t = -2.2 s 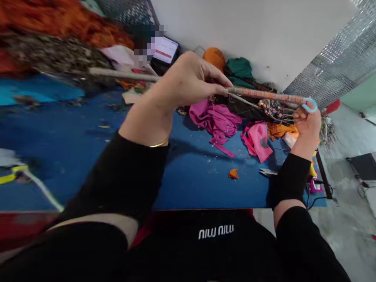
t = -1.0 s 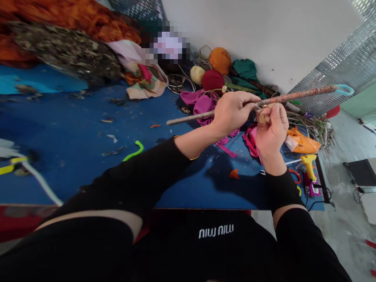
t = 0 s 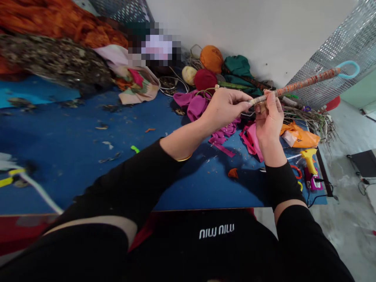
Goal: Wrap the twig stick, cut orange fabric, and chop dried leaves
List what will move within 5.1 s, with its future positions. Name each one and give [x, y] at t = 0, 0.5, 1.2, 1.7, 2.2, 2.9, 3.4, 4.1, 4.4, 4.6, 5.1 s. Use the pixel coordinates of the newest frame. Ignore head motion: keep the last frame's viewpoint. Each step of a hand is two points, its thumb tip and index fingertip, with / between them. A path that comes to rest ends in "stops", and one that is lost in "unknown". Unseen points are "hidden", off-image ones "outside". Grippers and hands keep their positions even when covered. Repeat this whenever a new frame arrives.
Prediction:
wrapped stick with blue loop: [253, 102] [252, 101] [244, 92] [247, 103] [246, 103] [245, 104] [231, 92] [242, 86] [247, 100] [249, 101] [250, 97]
beige twine: [261, 107] [260, 107] [257, 108] [264, 107] [264, 103] [261, 95] [273, 104] [248, 98] [252, 102] [254, 104] [256, 107]
left hand: [250, 106]/[255, 106] [251, 103]/[254, 104] [245, 94]/[249, 90] [243, 103]/[247, 101] unknown
right hand: [272, 95]/[255, 90] [269, 95]/[255, 92] [266, 99]/[250, 101] [272, 100]/[256, 102] [270, 97]/[255, 99] [284, 86]/[273, 97] [306, 96]/[301, 104] [248, 101]/[244, 112] [263, 104]/[251, 117] [263, 99]/[255, 116] [273, 99]/[260, 113]

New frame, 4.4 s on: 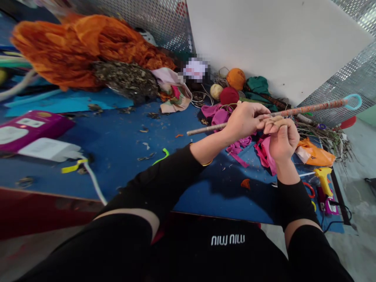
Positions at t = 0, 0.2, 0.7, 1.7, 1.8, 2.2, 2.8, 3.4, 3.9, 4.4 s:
wrapped stick with blue loop: [266, 117] [267, 117] [268, 114] [268, 114] [268, 114] [263, 115] [263, 129] [266, 125] [257, 108] [254, 110]
beige twine: [274, 121] [275, 122] [275, 125] [276, 121] [275, 121] [269, 124] [282, 123] [280, 115] [281, 121] [288, 121]
left hand: [264, 117]/[269, 117] [263, 119]/[270, 118] [264, 116]/[269, 115] [264, 116]/[270, 115] [264, 115]/[269, 114] [258, 117]/[264, 116] [261, 129]/[265, 130] [265, 128]/[269, 130] [252, 109]/[255, 111] [252, 111]/[255, 112]
right hand: [284, 124]/[270, 133] [284, 119]/[274, 133] [292, 119]/[278, 130] [292, 111]/[279, 120] [291, 113]/[277, 123] [266, 129]/[258, 132] [297, 117]/[285, 116] [284, 111]/[275, 113] [303, 110]/[299, 120] [319, 114]/[316, 121]

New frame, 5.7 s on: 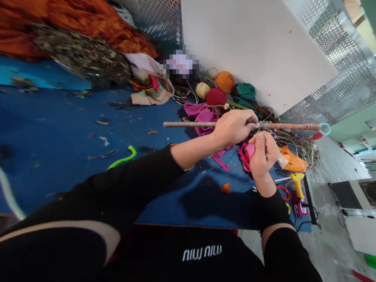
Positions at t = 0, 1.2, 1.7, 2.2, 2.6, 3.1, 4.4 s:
wrapped stick with blue loop: [254, 125] [254, 130] [249, 119] [238, 112] [252, 117] [255, 121] hidden
beige twine: [260, 133] [268, 124] [272, 126] [264, 131] [250, 124] [259, 129] [252, 127]
left hand: [251, 125]/[255, 123] [254, 129]/[254, 128] [246, 118]/[249, 120] [237, 112]/[239, 113] [250, 117]/[255, 117] [253, 120]/[258, 122] unknown
right hand: [259, 136]/[249, 145] [271, 123]/[263, 133] [293, 122]/[283, 130] [288, 126]/[289, 133] [255, 125]/[247, 123] [267, 135]/[253, 140] [242, 140]/[236, 139]

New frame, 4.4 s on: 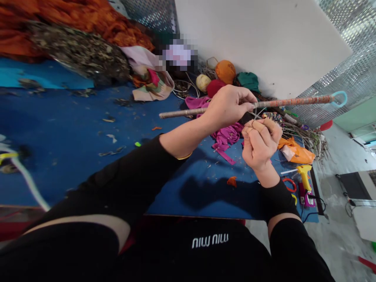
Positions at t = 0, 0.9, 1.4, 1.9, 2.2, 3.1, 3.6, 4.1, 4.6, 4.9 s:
wrapped stick with blue loop: hidden [258, 119] [253, 109] [238, 105] [245, 103] [257, 110] [256, 114] [253, 109] [257, 122] [257, 124]
beige twine: [256, 118] [275, 113] [276, 118] [273, 117] [263, 121] [267, 118] [267, 120] [266, 119] [275, 114] [276, 113]
right hand: [246, 132]/[239, 131] [280, 114]/[266, 122] [296, 112]/[285, 122] [307, 117]/[304, 125] [292, 117]/[293, 125] [272, 124]/[259, 130] [271, 123]/[259, 134] [269, 131]/[262, 142] [279, 118]/[269, 129] [278, 113]/[269, 125]

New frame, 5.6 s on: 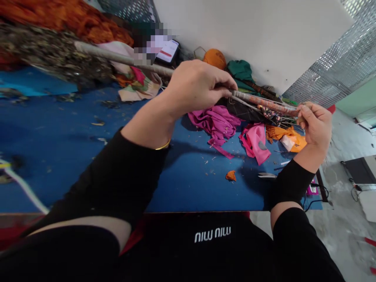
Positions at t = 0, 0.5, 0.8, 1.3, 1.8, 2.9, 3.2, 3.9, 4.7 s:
wrapped stick with blue loop: [233, 92] [236, 90] [249, 95] [251, 100] [247, 103] [253, 112] [241, 97] [245, 98] [249, 103]
beige twine: [267, 112] [258, 106] [249, 103] [253, 108] [262, 105] [267, 102] [268, 107] [247, 114] [255, 108]
left hand: [227, 91]/[231, 89] [239, 93]/[240, 93] [245, 98]/[251, 99] [247, 101]/[253, 100] [245, 104]/[249, 104] [249, 110]/[253, 111] [238, 96]/[241, 94] [246, 98]/[247, 100] [244, 103]/[250, 102]
right hand: [301, 104]/[300, 116] [279, 102]/[280, 106] [247, 105]/[243, 110] [251, 117]/[244, 126] [268, 110]/[257, 120] [267, 98]/[261, 112] [302, 96]/[293, 108] [269, 100]/[271, 102] [261, 108]/[253, 122]

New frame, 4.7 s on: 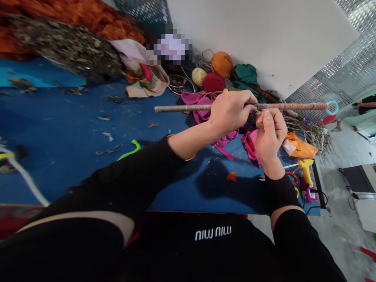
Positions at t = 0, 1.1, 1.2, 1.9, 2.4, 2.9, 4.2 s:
wrapped stick with blue loop: [254, 107] [255, 115] [255, 115] [246, 102] [242, 97] [250, 99] [255, 113]
beige twine: [261, 112] [268, 106] [269, 106] [280, 109] [270, 115] [262, 107] [278, 110]
left hand: [250, 106]/[255, 106] [252, 114]/[255, 114] [253, 114]/[256, 111] [242, 101]/[247, 102] [240, 98]/[244, 100] [247, 100]/[254, 102] [252, 113]/[256, 113]
right hand: [267, 113]/[258, 125] [275, 104]/[264, 111] [274, 103]/[264, 112] [319, 105]/[313, 114] [300, 110]/[301, 117] [260, 111]/[253, 120] [293, 105]/[280, 115]

